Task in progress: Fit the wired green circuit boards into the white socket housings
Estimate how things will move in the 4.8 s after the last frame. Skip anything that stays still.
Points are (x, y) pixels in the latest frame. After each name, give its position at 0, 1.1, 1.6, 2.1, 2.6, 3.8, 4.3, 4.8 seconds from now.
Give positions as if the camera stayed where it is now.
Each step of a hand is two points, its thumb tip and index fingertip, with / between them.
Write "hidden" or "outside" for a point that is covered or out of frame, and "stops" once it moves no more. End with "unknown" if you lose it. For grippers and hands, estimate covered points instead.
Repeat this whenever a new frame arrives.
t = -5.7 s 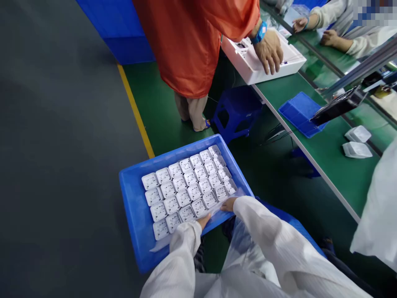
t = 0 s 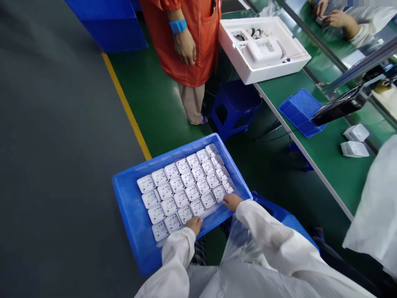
white foam sheet: (378, 207) (378, 207) (371, 203) (380, 201) (204, 205) (221, 250) (205, 285) (178, 212)
left hand: (204, 219)/(202, 218) (212, 210)/(212, 198) (234, 198)/(232, 192) (254, 189)/(252, 173) (211, 275)/(218, 263) outside outside outside
right hand: (223, 202)/(224, 202) (232, 196)/(229, 191) (388, 244)/outside outside outside outside outside unknown

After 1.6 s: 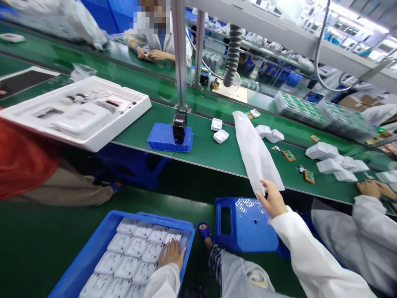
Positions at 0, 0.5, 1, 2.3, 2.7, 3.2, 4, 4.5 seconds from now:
white foam sheet: (256, 156) (254, 154) outside outside outside outside outside (138, 287)
left hand: (182, 249)/(179, 242) (174, 239)/(164, 225) outside unknown
right hand: (256, 193)/(257, 182) (264, 164)/(258, 163) outside outside outside unknown

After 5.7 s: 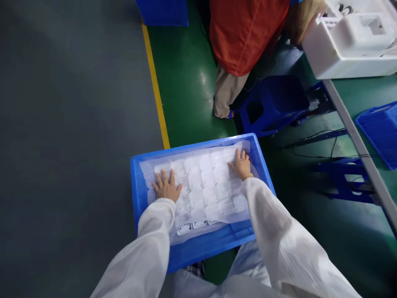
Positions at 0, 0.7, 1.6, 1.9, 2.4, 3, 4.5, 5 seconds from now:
white foam sheet: (202, 189) (203, 189) (205, 187) (201, 187) (200, 187) (200, 191) (206, 207) (206, 207)
left hand: (181, 183)/(172, 171) (183, 179)/(176, 168) (187, 179)/(179, 167) (187, 227)/(183, 205) (197, 237)/(193, 235) (200, 237)/(201, 235) (218, 279)/(222, 256) outside
right hand: (230, 163)/(238, 150) (232, 159)/(235, 148) (239, 188)/(242, 174) (253, 215)/(250, 202) (251, 216)/(252, 216) (249, 194)/(252, 182) outside unknown

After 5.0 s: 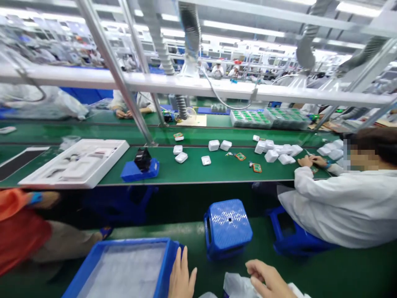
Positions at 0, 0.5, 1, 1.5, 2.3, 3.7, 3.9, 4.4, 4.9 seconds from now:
left hand: (191, 265)/(186, 246) (200, 123)/(193, 114) (227, 72)/(227, 72) (244, 111)/(245, 115) (243, 129)/(250, 131) (188, 137)/(190, 139) (185, 145)/(187, 146) (205, 156)/(204, 158) (224, 164)/(220, 159)
right hand: (253, 280)/(245, 271) (251, 215)/(245, 213) (230, 185)/(228, 182) (237, 194)/(236, 190) (250, 176)/(250, 174) (195, 144)/(194, 145) (191, 144)/(192, 146) (210, 167)/(209, 166) (224, 171)/(224, 173)

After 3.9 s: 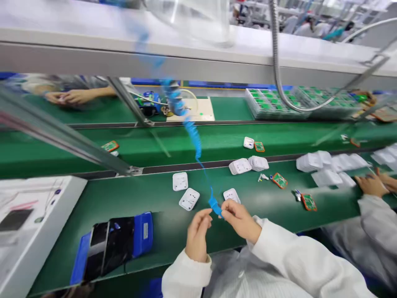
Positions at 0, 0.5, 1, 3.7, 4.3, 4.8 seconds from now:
stack of white socket housings: (239, 166) (239, 166) (239, 166) (229, 170) (220, 174) (210, 176)
left hand: (208, 216)/(210, 210) (242, 216)/(235, 208) (282, 231)/(268, 214) (235, 169)/(228, 167) (232, 181)/(224, 176) (186, 182)/(176, 177)
right hand: (222, 212)/(224, 215) (258, 241)/(255, 239) (295, 263)/(292, 265) (236, 168)/(231, 166) (227, 165)/(222, 169) unknown

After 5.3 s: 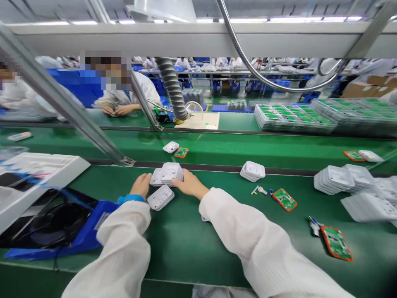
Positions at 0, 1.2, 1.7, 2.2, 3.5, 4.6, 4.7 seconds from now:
stack of white socket housings: (252, 171) (247, 172) (219, 174) (189, 176) stops
white socket housing: (161, 197) (161, 197) (161, 197) (163, 197) (160, 172) stops
left hand: (153, 173)/(151, 172) (248, 182)/(240, 177) (191, 186)/(186, 180) (167, 205)/(150, 188) (157, 182)/(144, 179) (244, 199)/(239, 193) (244, 199)/(242, 194)
right hand: (172, 184)/(176, 173) (247, 170)/(247, 170) unknown

